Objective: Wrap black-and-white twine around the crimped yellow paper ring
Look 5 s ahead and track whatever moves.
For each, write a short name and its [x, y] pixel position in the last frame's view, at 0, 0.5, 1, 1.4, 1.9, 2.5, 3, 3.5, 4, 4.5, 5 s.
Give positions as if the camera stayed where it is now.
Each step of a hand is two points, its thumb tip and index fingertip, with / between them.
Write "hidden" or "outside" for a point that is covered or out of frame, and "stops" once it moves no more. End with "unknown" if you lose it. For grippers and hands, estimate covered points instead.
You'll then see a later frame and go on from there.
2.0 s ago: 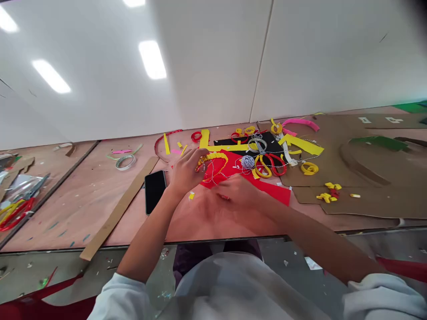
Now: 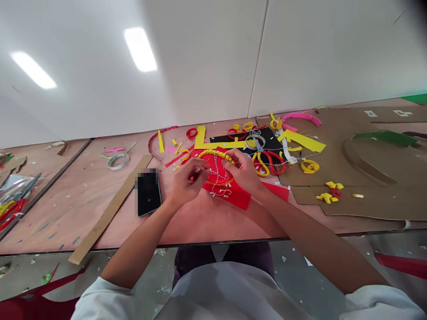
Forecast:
crimped yellow paper ring: [216, 165] [211, 172] [215, 165] [222, 157] [225, 138] [218, 151] [223, 147] [224, 149] [218, 155] stops
black-and-white twine: [216, 173] [186, 152] [193, 155] [222, 177] [221, 159] [217, 168] [221, 166] [217, 172] [216, 170] [216, 168] [218, 173]
left hand: [208, 170]/[207, 170] [165, 142]/[156, 145] [172, 166]/[164, 166] [210, 213]/[204, 234] [210, 173]/[213, 173] [220, 168]/[214, 166] [221, 189]/[216, 185] [208, 204]/[204, 205] [223, 184]/[226, 175] [219, 183]/[215, 183] [214, 179]/[217, 183]
right hand: [221, 160]/[223, 160] [216, 168]/[218, 167] [220, 156]/[226, 157] [228, 146]/[234, 149] [233, 136]/[236, 133] [219, 154]/[223, 148] [225, 149]/[229, 145] [226, 148]/[229, 145] [218, 154]/[222, 152] stops

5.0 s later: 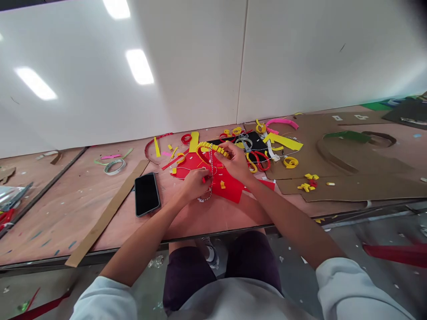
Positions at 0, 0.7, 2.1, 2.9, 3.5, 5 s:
crimped yellow paper ring: [213, 153] [210, 154] [212, 157] [208, 155] stops
black-and-white twine: [211, 173] [210, 171] [211, 174] [206, 177] [204, 177] [201, 177]
left hand: [209, 179]/[211, 182] [210, 169]/[206, 165] [175, 158]/[177, 152] [208, 166]/[205, 165] [207, 167]/[206, 171] [204, 159]/[197, 173]
right hand: [214, 153]/[217, 151] [214, 154]/[218, 153] [215, 152]/[219, 152] [209, 157]/[214, 154] [206, 162]/[211, 157] [207, 160]/[214, 156]

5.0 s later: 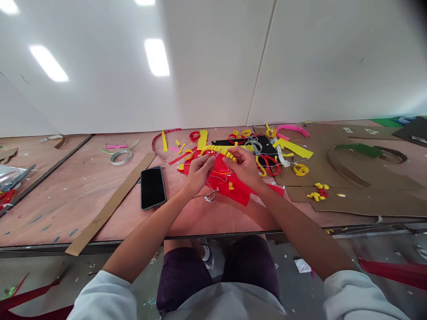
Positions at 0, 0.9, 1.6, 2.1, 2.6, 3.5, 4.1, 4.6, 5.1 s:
left hand: [219, 156]/[208, 170] [216, 161]/[215, 167] [215, 162]/[216, 164] [213, 161]/[212, 161] [216, 165]/[216, 166] [220, 164]/[215, 166] [220, 163]/[213, 161] [222, 161]/[215, 161] [218, 159]/[213, 161]

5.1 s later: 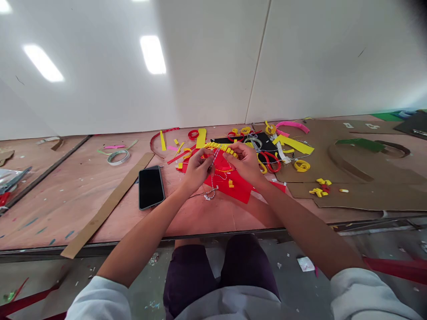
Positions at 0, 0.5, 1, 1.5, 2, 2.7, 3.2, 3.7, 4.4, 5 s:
left hand: [217, 156]/[211, 158] [222, 157]/[214, 162] [217, 161]/[213, 161] [216, 161]/[210, 164] [217, 165]/[212, 165] [223, 162]/[218, 167] [223, 166]/[215, 168] stops
right hand: [222, 153]/[227, 152] [222, 152]/[228, 152] [223, 152]/[227, 151] [226, 154]/[229, 151] [231, 157]/[236, 154] stops

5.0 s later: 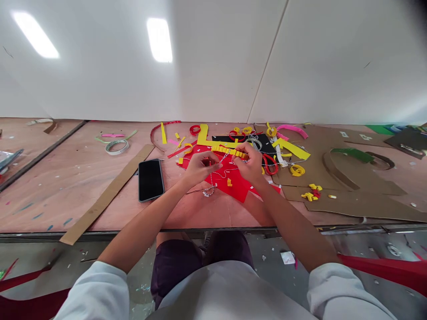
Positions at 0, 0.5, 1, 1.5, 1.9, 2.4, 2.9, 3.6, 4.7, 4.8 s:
crimped yellow paper ring: [229, 151] [230, 152] [229, 152] [231, 150] [231, 150] [232, 151] [231, 151] [238, 151] [241, 140] [237, 144]
black-and-white twine: [215, 169] [219, 170] [220, 169] [221, 170] [216, 169] [216, 169] [210, 165] [206, 157] [219, 161] [222, 165]
left hand: [225, 165]/[218, 166] [224, 169]/[222, 168] [223, 168]/[221, 168] [221, 172]/[224, 169] [217, 168]/[221, 165] [217, 166]/[220, 163] [212, 161]/[215, 155] [203, 158]/[206, 153] [206, 174]/[202, 177] [209, 183]/[207, 186]
right hand: [234, 157]/[236, 154] [234, 157]/[237, 154] [234, 157]/[236, 154] [236, 156]/[239, 154] [236, 156]/[239, 154] [236, 156]/[238, 154] [237, 156]/[240, 154] [249, 144]/[253, 147] [250, 142]/[255, 143] [247, 144]/[251, 145]

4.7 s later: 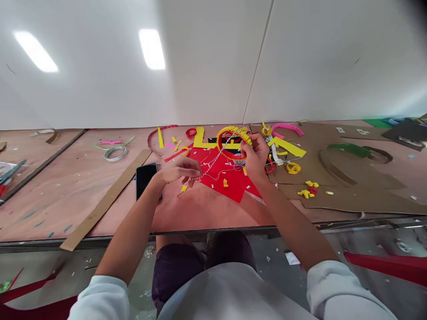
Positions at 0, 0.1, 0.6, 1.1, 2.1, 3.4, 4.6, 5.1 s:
crimped yellow paper ring: [234, 142] [230, 146] [221, 154] [219, 155] [219, 156] [234, 146] [224, 156] [224, 157]
black-and-white twine: [212, 164] [216, 167] [212, 176] [210, 180] [213, 175] [195, 148] [199, 159] [194, 165]
left hand: [200, 177]/[197, 180] [204, 186]/[202, 189] [217, 175]/[209, 182] [209, 171]/[211, 175] [217, 171]/[214, 174] [173, 148]/[173, 155] [186, 149]/[182, 157] [174, 145]/[169, 150]
right hand: [242, 143]/[247, 144] [239, 145]/[243, 146] [230, 153]/[234, 152] [226, 157]/[230, 155] [227, 155]/[232, 154] [240, 145]/[246, 147] [231, 154]/[236, 153] [229, 156]/[233, 154]

